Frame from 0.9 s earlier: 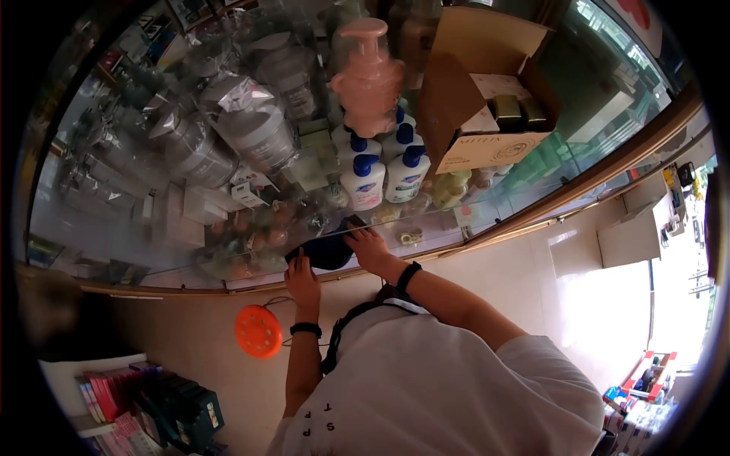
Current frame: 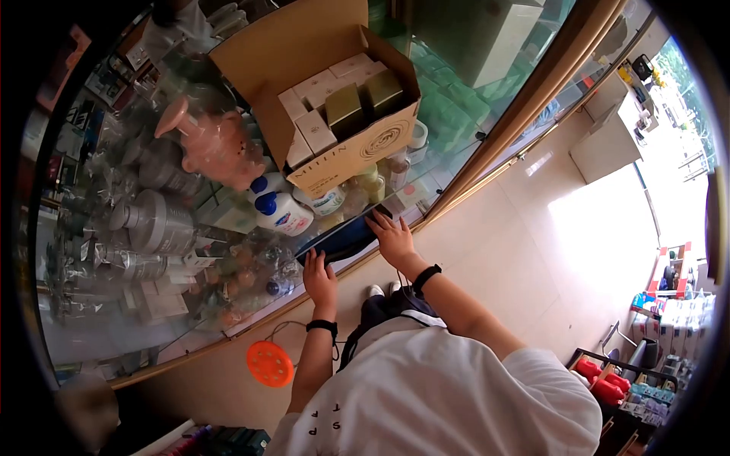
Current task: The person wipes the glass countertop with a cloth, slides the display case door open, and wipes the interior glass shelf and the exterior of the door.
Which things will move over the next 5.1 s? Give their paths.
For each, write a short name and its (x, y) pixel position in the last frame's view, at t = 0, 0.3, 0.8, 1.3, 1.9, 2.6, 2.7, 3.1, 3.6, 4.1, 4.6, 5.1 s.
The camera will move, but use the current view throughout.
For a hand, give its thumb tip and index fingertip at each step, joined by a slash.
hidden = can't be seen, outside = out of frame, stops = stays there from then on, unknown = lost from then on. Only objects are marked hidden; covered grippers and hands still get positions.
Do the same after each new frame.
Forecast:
dark blue cloth: (343, 238) (343, 250) (360, 238) (388, 211) (381, 218) (283, 278) (274, 283) (240, 283) (235, 280) (269, 273) (252, 297) (211, 323)
left hand: (326, 263)/(321, 250) (324, 279)/(323, 265) (337, 268)/(336, 255) (365, 241)/(364, 230) (354, 242)/(350, 233) (260, 292)/(259, 283) (253, 305)/(252, 297) (233, 316)/(231, 306) (235, 314)/(227, 302) (252, 290)/(248, 277) (237, 318)/(234, 305) (204, 341)/(198, 330)
right hand: (381, 235)/(366, 214) (376, 245)/(362, 231) (395, 234)/(382, 217) (421, 201)/(410, 184) (411, 212)/(403, 196) (311, 274)/(300, 260) (296, 275)/(284, 261) (255, 269)/(243, 253) (251, 267)/(236, 252) (302, 275)/(290, 258) (275, 293)/(264, 276) (225, 316)/(212, 308)

